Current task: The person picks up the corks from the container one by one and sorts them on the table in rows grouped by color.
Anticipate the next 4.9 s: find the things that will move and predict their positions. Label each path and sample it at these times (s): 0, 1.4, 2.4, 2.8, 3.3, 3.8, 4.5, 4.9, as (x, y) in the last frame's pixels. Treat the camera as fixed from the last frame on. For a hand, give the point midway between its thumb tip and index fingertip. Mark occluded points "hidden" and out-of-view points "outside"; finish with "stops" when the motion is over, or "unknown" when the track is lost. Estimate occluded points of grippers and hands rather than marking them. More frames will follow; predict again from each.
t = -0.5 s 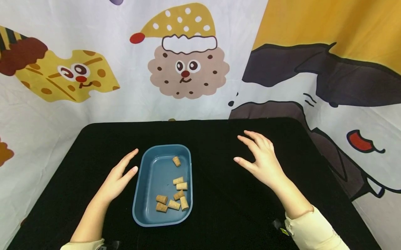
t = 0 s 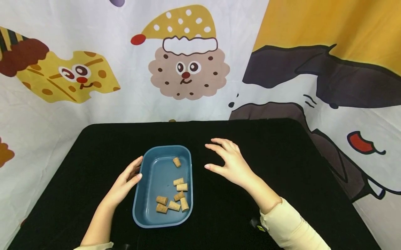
brown cork: (177, 162) (176, 163) (176, 162) (175, 161) (175, 158) (179, 153) (192, 156) (202, 157)
right hand: (207, 156) (176, 161) (176, 163) (175, 162) (175, 159) (179, 155) (194, 157) (204, 158)

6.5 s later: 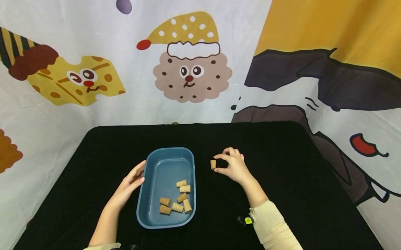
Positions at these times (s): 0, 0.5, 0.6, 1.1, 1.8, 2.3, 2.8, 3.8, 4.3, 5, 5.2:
brown cork: (165, 210) (165, 210) (165, 210) (165, 210) (165, 210) (165, 210) (165, 210) (163, 210) (162, 207) (177, 188) (184, 182)
right hand: (216, 164) (212, 162) (210, 161) (194, 170) (170, 197) (164, 210) (164, 213) (163, 212) (161, 208) (179, 190) (185, 184)

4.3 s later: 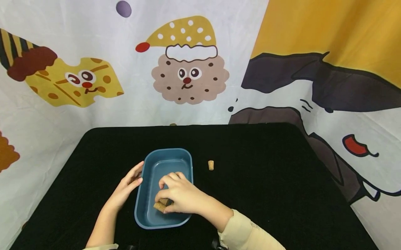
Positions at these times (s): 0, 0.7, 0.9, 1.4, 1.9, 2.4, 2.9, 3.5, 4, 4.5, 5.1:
brown cork: (160, 207) (176, 188) (183, 182) (197, 169) (209, 162) (218, 161) (220, 165) stops
right hand: (160, 209) (177, 190) (183, 184) (198, 171) (211, 164) (220, 163) (222, 166) (223, 167) (224, 161) (212, 163) (184, 182)

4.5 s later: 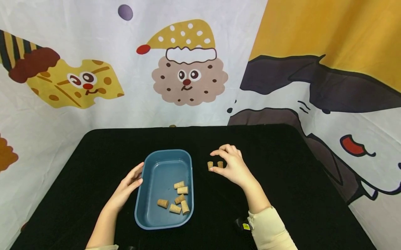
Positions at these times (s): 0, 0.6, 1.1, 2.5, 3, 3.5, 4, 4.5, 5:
brown cork: (162, 203) (162, 203) (162, 203) (160, 209) (161, 211) (159, 209) (157, 201) (163, 189) (177, 176)
right hand: (212, 163) (184, 182) (168, 194) (160, 206) (159, 211) (159, 209) (159, 201) (165, 190) (180, 179)

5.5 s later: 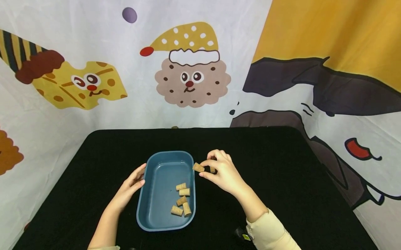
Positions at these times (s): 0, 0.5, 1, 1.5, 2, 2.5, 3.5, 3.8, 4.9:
brown cork: (199, 168) (213, 164) (226, 161) (233, 163) (233, 166) stops
right hand: (201, 172) (216, 168) (229, 166) (235, 166) (235, 171) (236, 173) (236, 171) (234, 168) (196, 186)

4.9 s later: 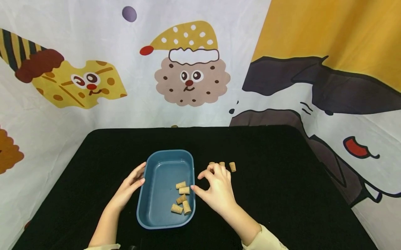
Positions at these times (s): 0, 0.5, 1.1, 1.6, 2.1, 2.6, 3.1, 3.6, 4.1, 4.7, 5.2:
brown cork: (181, 199) (181, 199) (181, 198) (179, 200) (179, 200) (179, 197) (181, 189) (194, 180) (216, 173) (237, 167) (242, 166)
right hand: (196, 184) (183, 195) (180, 198) (181, 199) (181, 199) (181, 197) (181, 191) (195, 183) (218, 176) (239, 169) (244, 168)

